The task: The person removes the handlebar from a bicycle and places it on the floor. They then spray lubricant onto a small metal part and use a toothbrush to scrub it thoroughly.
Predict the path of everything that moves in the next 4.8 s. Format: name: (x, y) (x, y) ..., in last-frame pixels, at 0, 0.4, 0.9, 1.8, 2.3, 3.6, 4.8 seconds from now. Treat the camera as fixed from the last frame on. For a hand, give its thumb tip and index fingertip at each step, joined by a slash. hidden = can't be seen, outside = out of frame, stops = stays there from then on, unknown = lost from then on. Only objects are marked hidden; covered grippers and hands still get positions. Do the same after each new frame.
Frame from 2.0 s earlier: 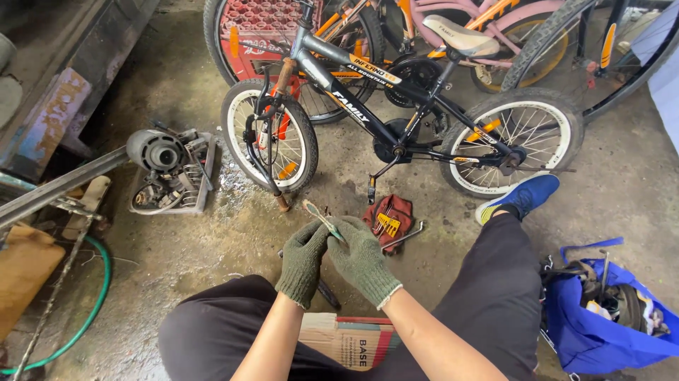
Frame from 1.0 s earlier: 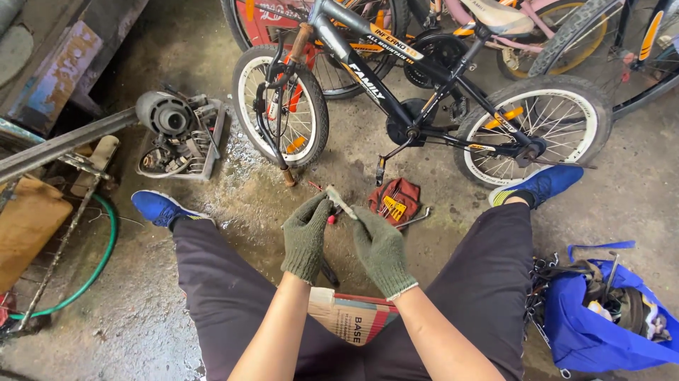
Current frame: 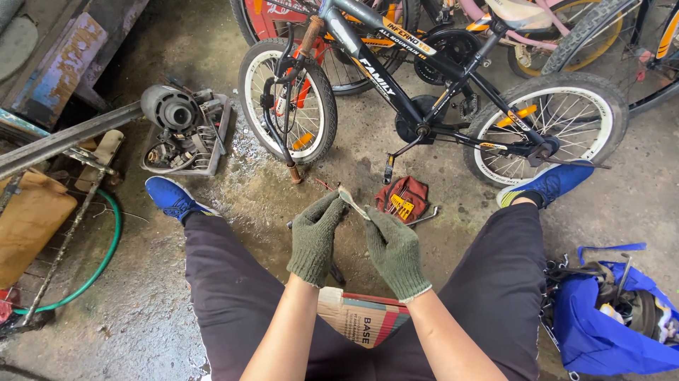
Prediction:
old white and green toothbrush: (359, 208) (358, 211) (364, 208) (368, 208) (373, 209) (362, 203) (365, 192)
small metal part: hidden hidden hidden (343, 198) (344, 200) (338, 183) hidden
left hand: (342, 201)/(339, 195) (347, 203)/(343, 197) (347, 204)/(344, 197) (341, 210)/(338, 207) (343, 208)/(341, 203) (333, 189)/(335, 183) (350, 184)/(349, 177)
right hand: (369, 222)/(370, 208) (368, 225)/(369, 214) (374, 224)/(373, 211) (376, 223)/(374, 210) (382, 223)/(380, 210) (373, 219)/(373, 208) (375, 209)/(373, 195)

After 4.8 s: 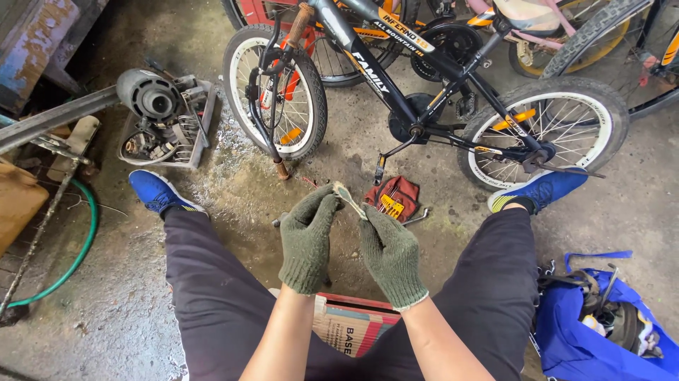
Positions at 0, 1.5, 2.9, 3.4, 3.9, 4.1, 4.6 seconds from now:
old white and green toothbrush: (354, 205) (352, 217) (375, 192) (378, 201) (368, 211) (358, 221) (367, 214)
left hand: (337, 197)/(337, 189) (330, 206)/(328, 197) (342, 226)/(340, 206) (341, 218)/(351, 211) (341, 218)/(342, 209) stops
right hand: (364, 224)/(363, 209) (365, 234)/(364, 220) (357, 218)/(360, 220) (369, 221)/(358, 220) (377, 234)/(376, 219) stops

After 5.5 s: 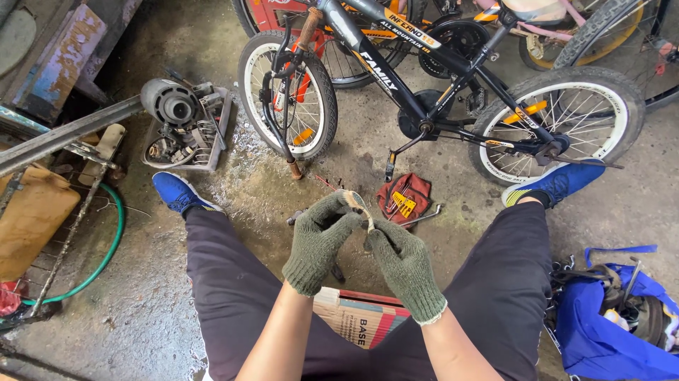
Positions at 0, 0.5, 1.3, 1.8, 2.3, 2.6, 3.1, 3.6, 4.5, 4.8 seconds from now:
old white and green toothbrush: (367, 214) (358, 215) (361, 211) (358, 217) (360, 212) (357, 214) (351, 218) (359, 212) stops
left hand: (361, 218)/(355, 206) (344, 203)/(348, 191) (349, 209)/(352, 194) (322, 204)/(329, 184) (349, 215)/(352, 197) (346, 210)/(352, 196) (339, 208)/(344, 192) (354, 211)/(352, 201) (352, 206)/(346, 188) (349, 204)/(346, 190)
right hand: (374, 233)/(368, 226) (369, 233)/(360, 225) (368, 230)/(367, 216) (367, 235)/(362, 225) (365, 232)/(361, 222) (363, 233)/(360, 221) (357, 241)/(351, 231) (366, 231)/(357, 224) (363, 230)/(359, 222) (362, 231)/(355, 226)

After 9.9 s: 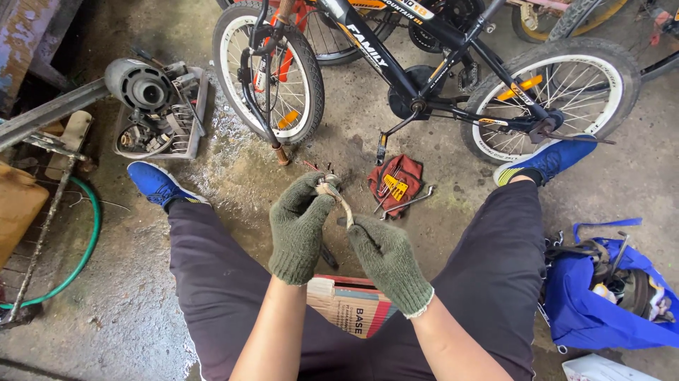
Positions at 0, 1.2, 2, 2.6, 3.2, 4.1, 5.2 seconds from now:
left hand: (334, 198)/(328, 183) (333, 199)/(333, 185) (340, 203)/(335, 180) (332, 190)/(332, 178) (336, 184)/(329, 168) (345, 193)/(339, 180) (337, 189)/(336, 174)

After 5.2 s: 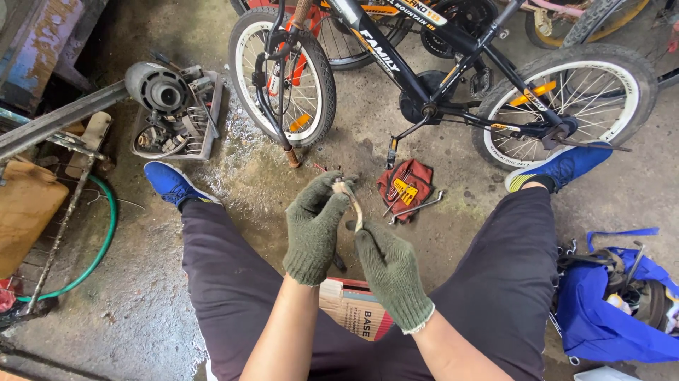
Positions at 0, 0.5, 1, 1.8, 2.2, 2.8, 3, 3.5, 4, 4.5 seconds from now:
old white and green toothbrush: (356, 205) (362, 197) (354, 195) (356, 191) (357, 193) (355, 197) (353, 202) (387, 179) (380, 181) (357, 201)
small metal part: hidden hidden hidden hidden hidden hidden hidden (346, 189) (361, 199) hidden
left hand: (346, 192)/(346, 177) (353, 195)/(351, 184) (345, 185)/(345, 174) (351, 189)/(349, 180) (348, 189)/(344, 176) (350, 197)/(349, 186) (346, 194)/(340, 179) (353, 203)/(336, 175) (352, 211)/(345, 176) (362, 210)/(357, 199)
right hand: (361, 230)/(353, 223) (366, 222)/(358, 215) (357, 219)/(356, 213) (360, 217)/(353, 209) (358, 216)/(352, 209) (359, 225)/(352, 218) (356, 230)/(350, 226) (369, 210)/(369, 200) (361, 212)/(362, 199) (353, 224)/(359, 201)

